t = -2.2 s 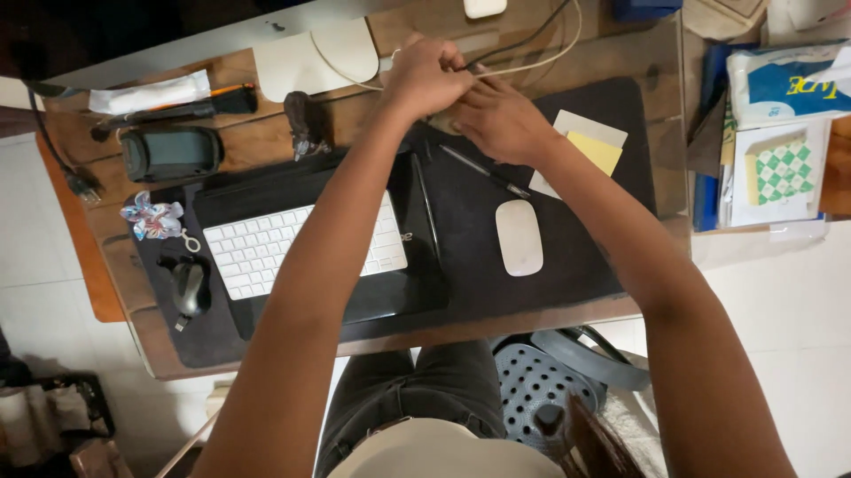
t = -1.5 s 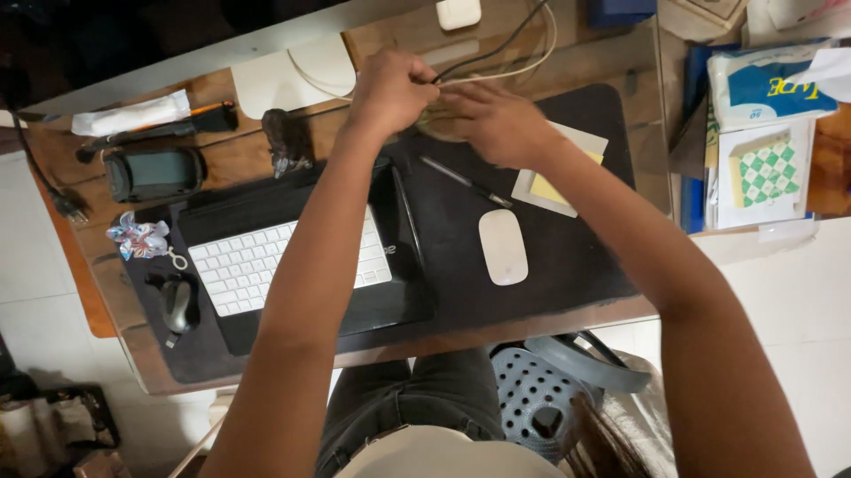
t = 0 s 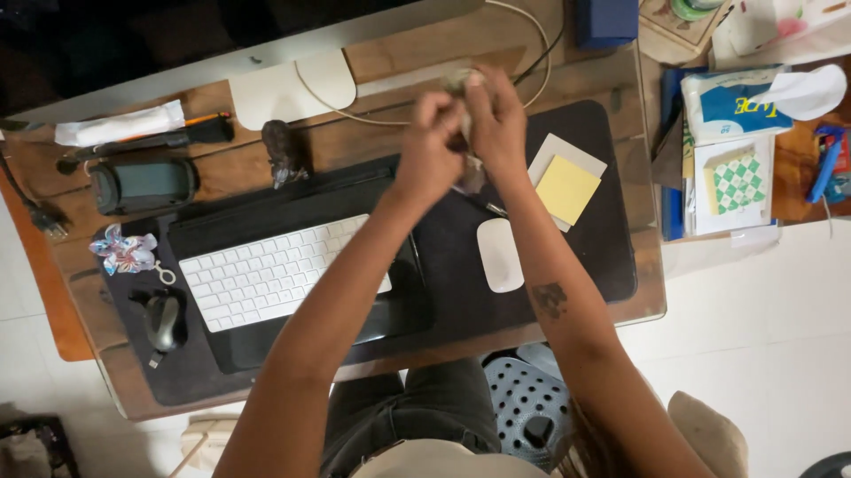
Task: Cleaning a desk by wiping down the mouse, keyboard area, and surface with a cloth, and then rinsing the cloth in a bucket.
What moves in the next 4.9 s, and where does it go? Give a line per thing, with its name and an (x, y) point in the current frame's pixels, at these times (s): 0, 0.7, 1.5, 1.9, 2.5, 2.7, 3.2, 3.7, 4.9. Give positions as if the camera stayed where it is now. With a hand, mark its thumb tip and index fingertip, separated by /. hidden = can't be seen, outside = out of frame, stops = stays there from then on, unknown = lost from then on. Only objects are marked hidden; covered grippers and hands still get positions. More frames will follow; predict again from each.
olive green cloth: (464, 119) (510, 132) (498, 131) (459, 195) (439, 69) (465, 67) (455, 67) (491, 38) (660, 101)
white earbuds case: hidden (483, 157) (473, 185) (425, 188) (350, 217) (353, 218) (361, 151) (332, 142) (429, 64)
left hand: (462, 133)/(468, 108) (494, 137)/(521, 124) (465, 166)/(437, 127) (411, 162)/(424, 149) (355, 194)/(363, 191) (359, 198)/(369, 192) (363, 127)/(376, 142) (333, 123)/(339, 126) (430, 49)/(420, 43)
right hand: (475, 80)/(468, 73) (556, 133)/(539, 108) (514, 136)/(485, 133) (480, 163)/(480, 177) (379, 67)/(369, 56) (399, 54)/(415, 49) (399, 92)/(397, 73) (472, 71)/(468, 44) (715, 77)/(701, 62)

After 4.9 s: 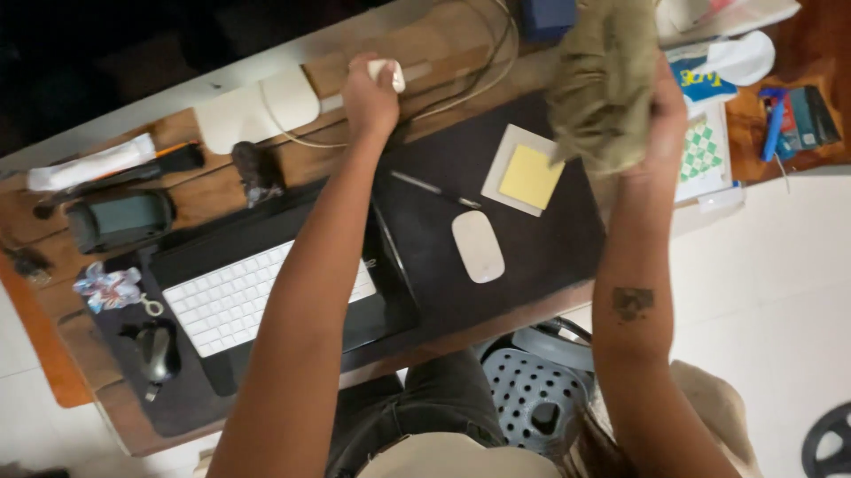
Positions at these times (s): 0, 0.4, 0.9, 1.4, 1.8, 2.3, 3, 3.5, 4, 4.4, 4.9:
olive green cloth: (602, 86) (649, 130) (592, 89) (486, 27) (476, 27) (661, 164) (644, 151) (606, 75) (597, 108) (655, 130) (697, 163)
round black case: hidden hidden hidden outside outside outside outside (645, 91) (681, 128) (708, 155) (744, 192)
white and black cables: (472, 90) (472, 90) (487, 53) (457, 37) (468, 43) (481, 98) stops
left hand: (386, 62)/(377, 57) (404, 70)/(380, 65) (483, 60)/(482, 62) (454, 45)/(458, 46) (466, 56)/(467, 56) outside outside (620, 163)/(597, 23) (576, 124)/(596, 111) (639, 124)/(651, 123) (734, 181)/(689, 181)
right hand: (648, 59)/(634, 46) (676, 109)/(651, 100) (606, 78)/(596, 45) (477, 50)/(468, 44) (443, 66)/(442, 29) (685, 145)/(670, 125) (680, 122)/(645, 100) (644, 86)/(614, 81) (593, 162)/(587, 119) (666, 162)/(667, 135) (741, 185)/(704, 189)

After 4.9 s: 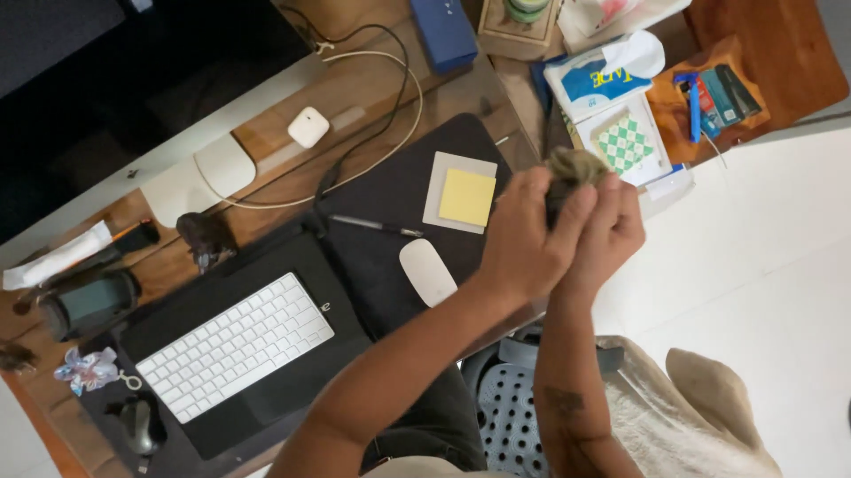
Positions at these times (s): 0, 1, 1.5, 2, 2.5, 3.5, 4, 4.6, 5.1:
olive green cloth: (577, 169) outside (288, 22) (249, 47) (305, 41) outside (506, 14) (490, 15) outside
round black case: (564, 202) (360, 234) (373, 224) (369, 229) (348, 178) outside (307, 5) stops
long blue box: (443, 33) (443, 33) (443, 33) (443, 33) (443, 33) (443, 33) (472, 23) (478, 157) (419, 245)
left hand: (585, 186)/(562, 189) (328, 209)/(363, 212) (344, 202)/(374, 206) (341, 206)/(372, 213) (323, 170)/(343, 168) (319, 11)/(284, 7) outside (443, 103)/(460, 95) (381, 190)/(397, 176)
right hand: (617, 184)/(591, 191) outside (323, 36)/(289, 38) (270, 50)/(239, 57) (344, 59)/(313, 38) (410, 56)/outside (458, 73)/(499, 15) outside/(530, 9) (365, 9)/outside

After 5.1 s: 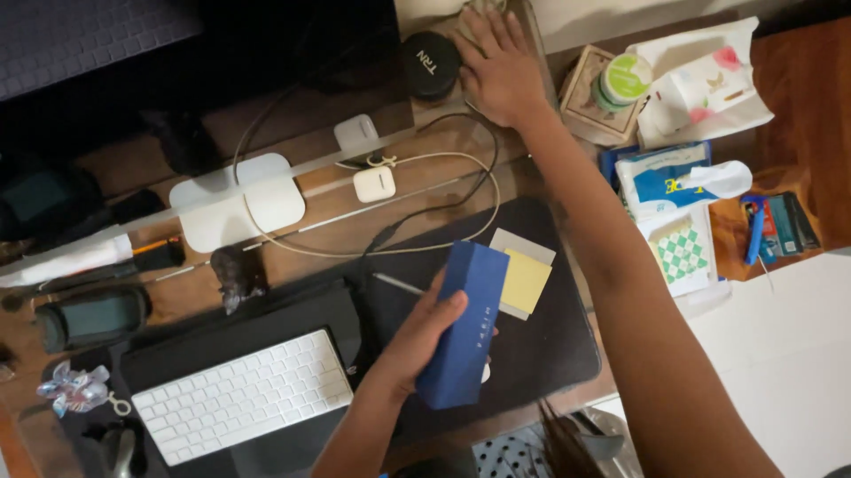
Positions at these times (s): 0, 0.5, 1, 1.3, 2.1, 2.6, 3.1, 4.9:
olive green cloth: (476, 27) (477, 47) (476, 64) (522, 104) (468, 149) (530, 125) (600, 280) outside
long blue box: (464, 324) (444, 348) (471, 349) (458, 357) (446, 338) (461, 322) (563, 184) hidden
left hand: (464, 296)/(469, 265) (447, 318)/(439, 277) (473, 321)/(459, 279) (449, 322)/(455, 285) (432, 302)/(429, 282) (446, 293)/(437, 261) (538, 123)/(534, 139) unknown
right hand: (459, 68)/(450, 32) (483, 68)/(480, 9) (483, 74)/(475, 59) (511, 154)/(498, 116) (485, 158)/(468, 127) (518, 113)/(548, 84) (594, 282)/(612, 268) outside

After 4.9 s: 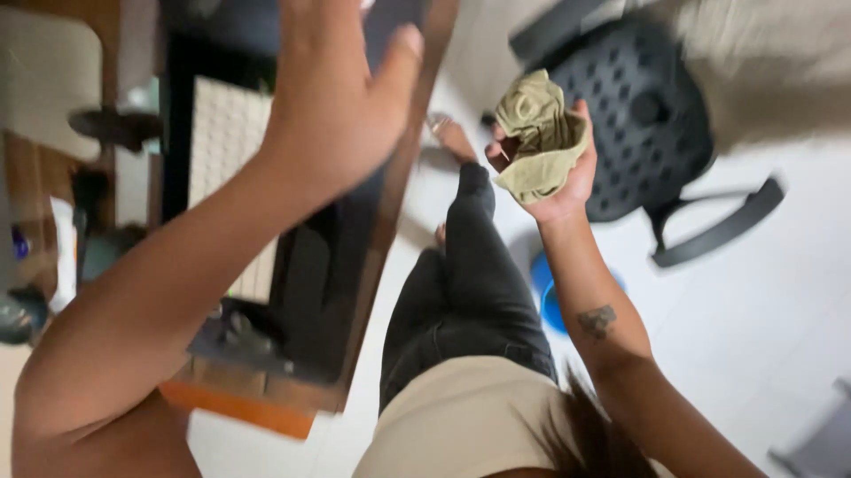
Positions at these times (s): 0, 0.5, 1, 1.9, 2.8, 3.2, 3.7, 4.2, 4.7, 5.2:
olive green cloth: (539, 137) (524, 320) (581, 382) (586, 286) (560, 247) (555, 252) (567, 267) (562, 274) (556, 265) (561, 259)
right hand: (582, 104)/(528, 95) (532, 313)/(510, 291) (593, 377)/(576, 358) (599, 284)/(605, 279) (568, 249)/(568, 252) (569, 246)/(570, 240) (559, 250)/(560, 243) (552, 277)/(557, 279) (560, 255)/(571, 249) (569, 264)/(569, 266)

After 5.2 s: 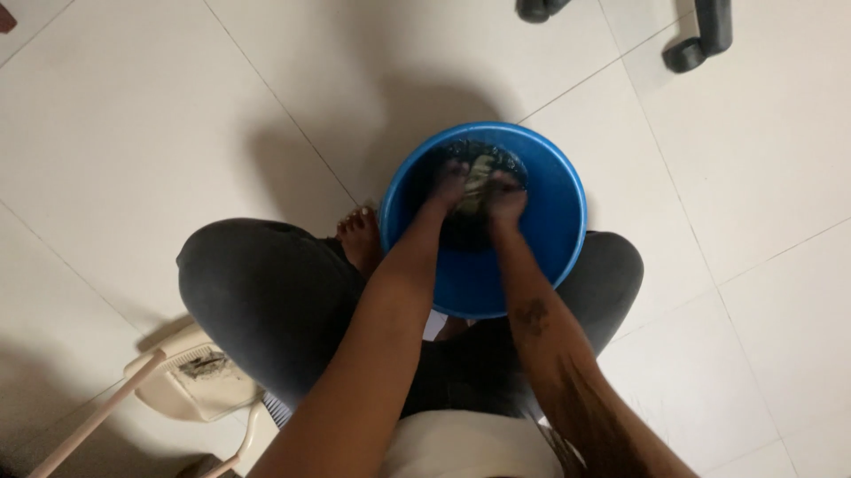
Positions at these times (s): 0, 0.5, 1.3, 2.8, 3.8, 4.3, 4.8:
olive green cloth: (477, 183) (471, 183) (468, 213) (474, 213) (474, 226) (465, 222) (482, 216)
left hand: (458, 179)/(452, 169) (475, 209)/(464, 182) (475, 172)/(462, 161) (471, 245)/(468, 235) (468, 238)/(460, 231) (456, 248)/(458, 227) (477, 228)/(526, 229)
right hand: (489, 181)/(487, 188) (485, 182)/(492, 189) (482, 178)/(471, 203) (471, 224)/(485, 230) (461, 231)/(474, 230) (459, 231)/(468, 215) (467, 247)/(495, 242)

